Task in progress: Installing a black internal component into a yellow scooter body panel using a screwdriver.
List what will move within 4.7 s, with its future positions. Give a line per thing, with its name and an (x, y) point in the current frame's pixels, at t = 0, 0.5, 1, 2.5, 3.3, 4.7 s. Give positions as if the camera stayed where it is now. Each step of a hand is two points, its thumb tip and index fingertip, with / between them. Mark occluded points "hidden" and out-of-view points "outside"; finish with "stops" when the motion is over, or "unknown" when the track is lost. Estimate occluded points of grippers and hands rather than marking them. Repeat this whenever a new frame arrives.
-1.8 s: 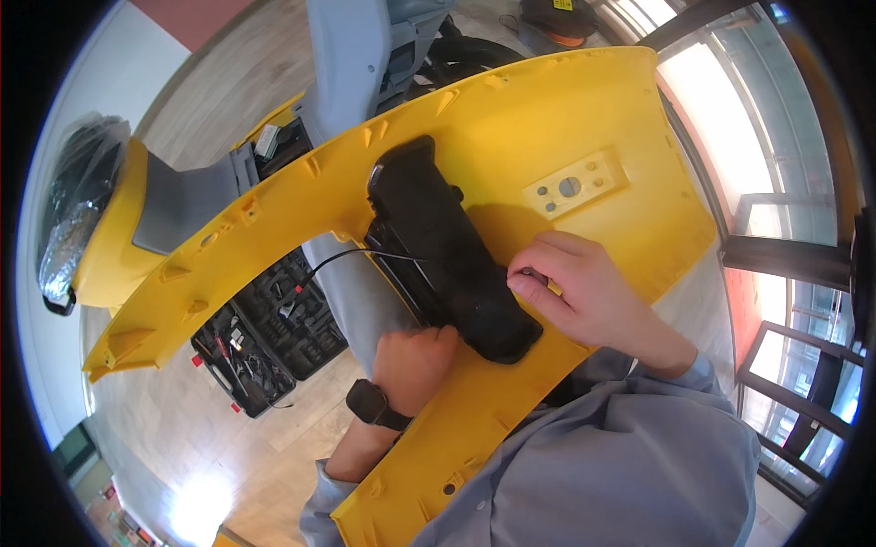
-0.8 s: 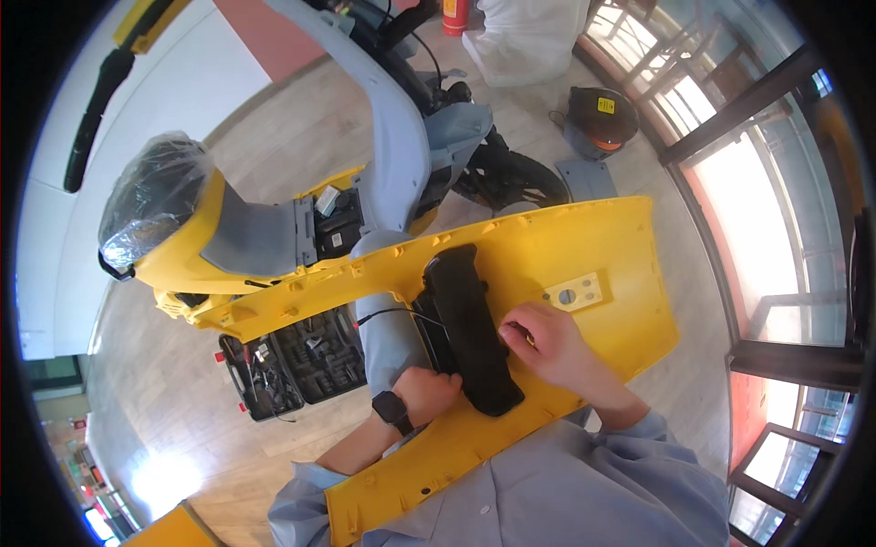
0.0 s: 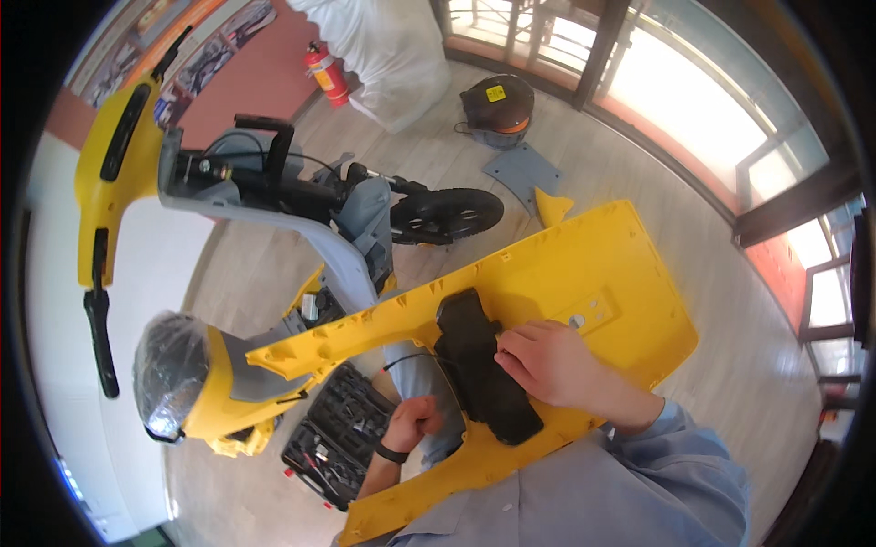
yellow scooter body panel: (534, 304) (495, 331) (483, 328) (499, 300) (494, 297) (520, 291)
black plastic component with cable: (482, 366) (467, 384) (460, 381) (481, 386) (482, 382) (465, 369)
small screwdriver: (512, 338) (534, 339) (486, 353) hidden (434, 334) hidden
left hand: (426, 401)/(422, 418) (436, 413)/(444, 420) (425, 368)/(420, 379) (448, 363)/(442, 382) (439, 351)/(433, 354) (413, 364)/(406, 355)
right hand: (504, 359)/(509, 354) (518, 350)/(518, 345) (488, 360)/(489, 353) (444, 335)/(442, 330) (438, 340)/(443, 329) (471, 332)/(481, 328)

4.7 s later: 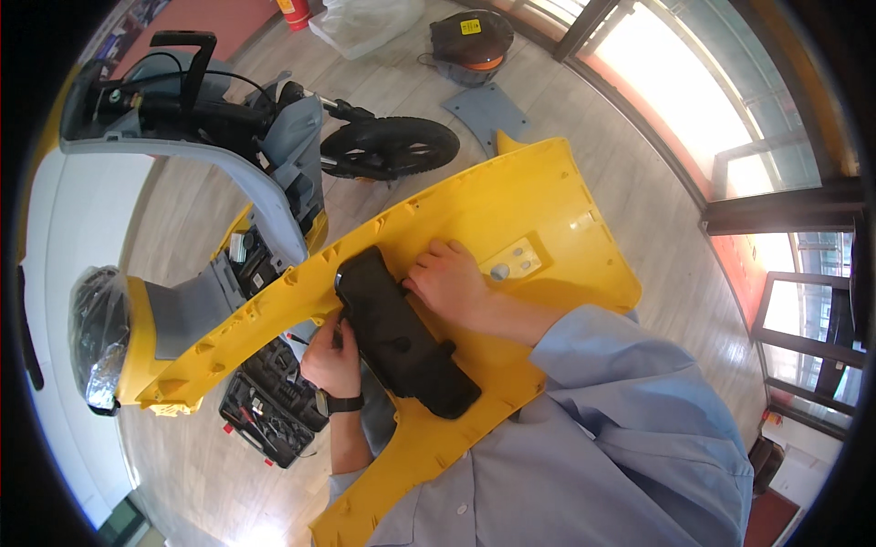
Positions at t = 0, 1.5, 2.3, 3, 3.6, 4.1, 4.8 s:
yellow scooter body panel: (472, 246) (497, 332) (487, 316) (490, 295) (496, 311) (485, 311) (481, 309)
black plastic component with cable: (401, 335) (414, 330) (425, 326) (440, 315) (437, 314) (434, 318) (431, 321)
left hand: (343, 321)/(335, 310) (359, 313)/(354, 311) (361, 312)/(357, 311) (369, 305)/(365, 307) (367, 301)/(364, 307) (365, 305)/(364, 309) (365, 307)/(364, 315)
right hand: (411, 286)/(422, 282) (426, 274)/(436, 267) (442, 272)/(436, 264) (455, 259)/(465, 254) (453, 251)/(458, 243) (436, 249)/(455, 249) (434, 256)/(447, 260)

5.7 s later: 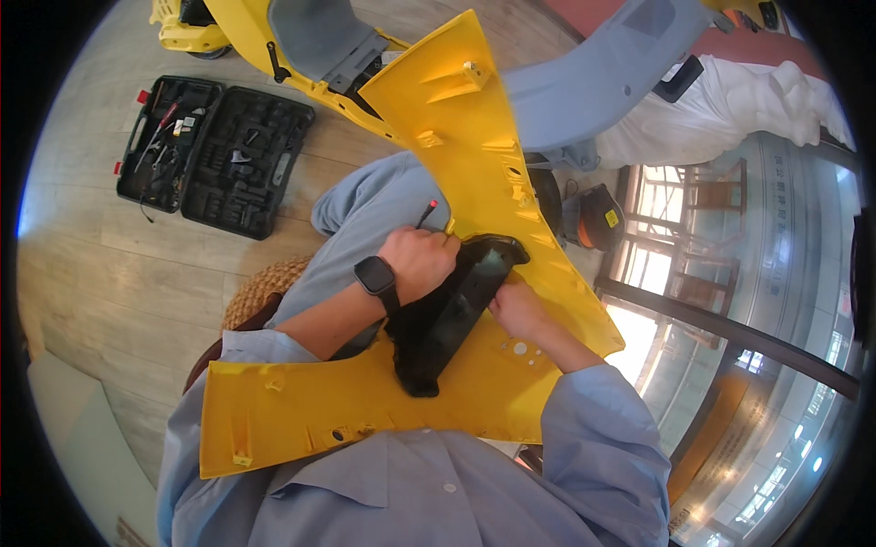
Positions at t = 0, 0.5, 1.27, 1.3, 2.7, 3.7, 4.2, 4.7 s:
yellow scooter body panel: (493, 342) (490, 343) (475, 355) (471, 357) (478, 359) (480, 352) (484, 347) (485, 345)
black plastic component with cable: (449, 312) (444, 312) (429, 304) (427, 304) (429, 317) stops
left hand: (451, 253)/(443, 250) (447, 254)/(444, 249) (440, 249)/(440, 241) (440, 249)/(440, 241) (440, 261)/(427, 265) (451, 258)/(444, 252) stops
right hand: (487, 303)/(497, 308) (485, 305)/(498, 310) (475, 300)/(482, 303) (475, 300)/(482, 302) (465, 256)/(468, 247) (459, 253)/(467, 253) (467, 245)/(477, 247) (467, 254)/(476, 250)

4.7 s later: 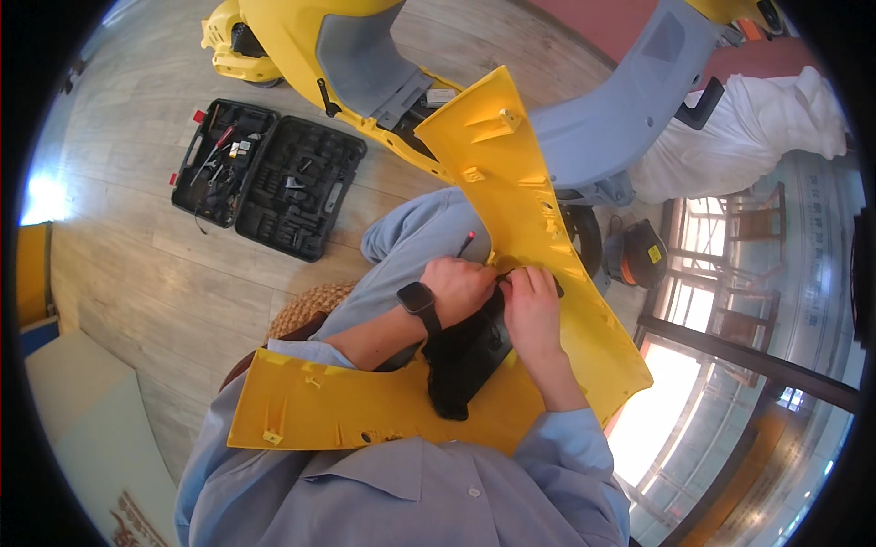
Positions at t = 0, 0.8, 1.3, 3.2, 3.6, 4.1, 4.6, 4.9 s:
yellow scooter body panel: (517, 376) (517, 378) (516, 377) (536, 350) (527, 359) stops
small screwdriver: (504, 278) hidden hidden (562, 377) (566, 379) (568, 374) (577, 392) (585, 403)
handful of small dark screws: hidden hidden hidden hidden (416, 226) (336, 218) hidden hidden
left hand: (490, 286)/(482, 282) (490, 285)/(484, 280) (491, 286)/(485, 281) (497, 284)/(495, 281) (399, 199)/(453, 199) (319, 194)/(354, 196) (292, 239)/(304, 245) (280, 249)/(302, 252)
right hand: (502, 286)/(511, 282) (508, 283)/(519, 282) (505, 290)/(510, 287) (554, 367)/(558, 372) (559, 367)/(561, 371) (565, 369)/(567, 371) (578, 387)/(579, 391) (587, 400)/(583, 404)

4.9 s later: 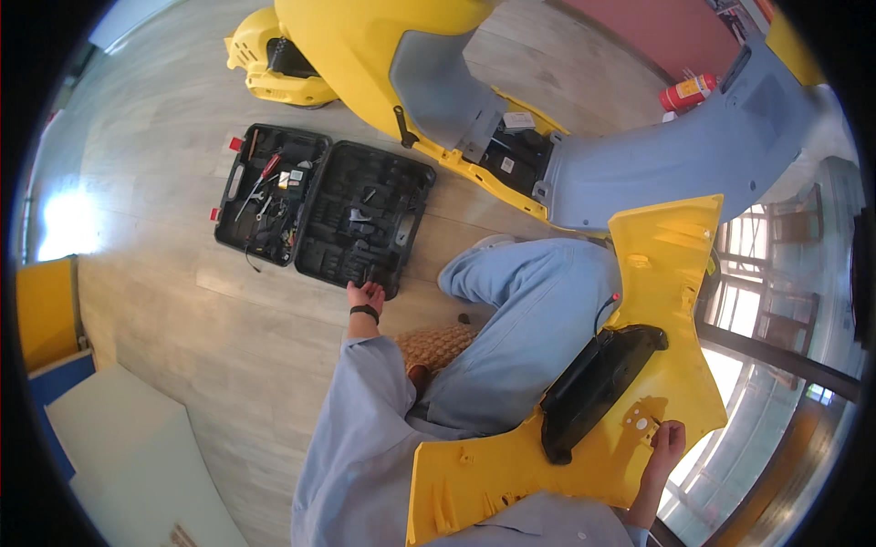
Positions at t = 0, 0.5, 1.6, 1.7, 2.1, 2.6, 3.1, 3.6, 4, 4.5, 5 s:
yellow scooter body panel: (630, 403) (630, 403) (647, 394) (641, 393) (637, 392) (623, 393) (574, 418) (571, 420) (547, 390) (651, 423) (635, 413)
black plastic component with cable: (595, 387) (595, 387) (598, 384) (593, 381) (593, 379) (588, 377) (585, 373) (585, 376) (596, 380) (596, 380) (563, 370)
small screwdriver: (662, 428) (666, 418) (615, 362) (615, 362) (618, 363) hidden hidden hidden hidden hidden hidden
left hand: (345, 281)/(369, 282) (350, 309)/(340, 288) (532, 347)/(540, 321) (523, 339)/(532, 315) (515, 337)/(527, 313) (519, 343)/(534, 320) (521, 347)/(536, 328) (527, 351)/(541, 330) (360, 363)/(362, 346) (589, 471)/(619, 446) (597, 349)/(608, 344)
right hand: (664, 425)/(661, 429) (674, 415)/(671, 417) (609, 371)/(614, 375) (608, 372)/(613, 375) (611, 373)/(616, 377) (605, 367)/(605, 363) (600, 367)/(599, 362) (601, 369)/(606, 367) (621, 386)/(629, 382) (660, 448)/(668, 444) (657, 480)/(663, 477)

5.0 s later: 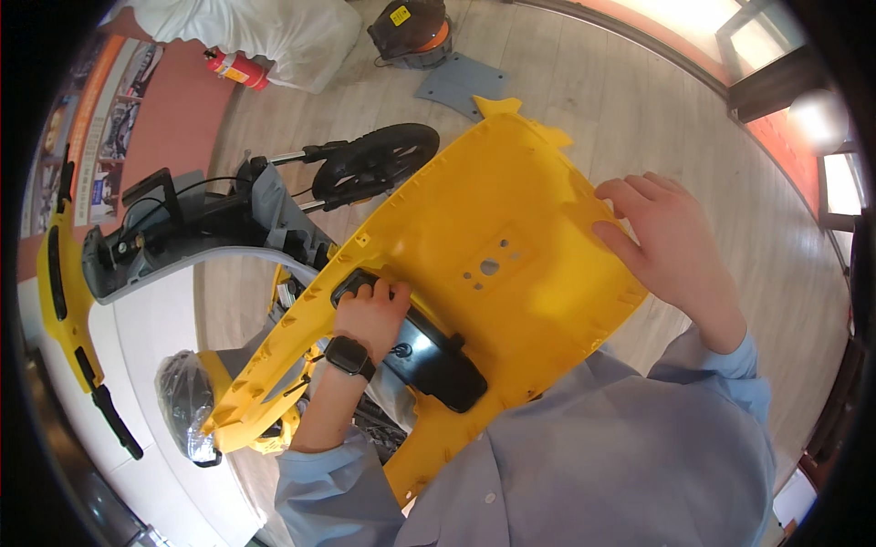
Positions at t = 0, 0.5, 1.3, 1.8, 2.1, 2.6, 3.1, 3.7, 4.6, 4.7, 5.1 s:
yellow scooter body panel: (452, 287) (448, 291) (444, 297) (444, 288) (470, 310) (469, 297) (488, 270) (497, 259) (495, 252) (509, 232) (488, 257)
black plastic component with cable: (415, 345) (413, 348) (417, 345) (416, 344) (412, 337) (420, 328) (446, 307) (451, 294) (451, 281) (463, 263) (447, 289)
left hand: (397, 308)/(395, 292) (396, 304)/(389, 298) (404, 304)/(398, 302) (405, 303)/(393, 298) (382, 348)/(364, 348) (367, 408)/(356, 408) (350, 444)/(339, 445) (411, 424)/(401, 423) (431, 409)/(420, 408) stops
right hand: (601, 231)/(610, 205) (603, 216)/(610, 204) (592, 220)/(602, 206) (488, 296)/(492, 294) (433, 290)/(439, 285) (412, 285)/(423, 291) (438, 267)/(451, 250) (447, 254)/(454, 237) (444, 248)/(449, 230) (456, 225)/(464, 207) (421, 252)/(442, 253)

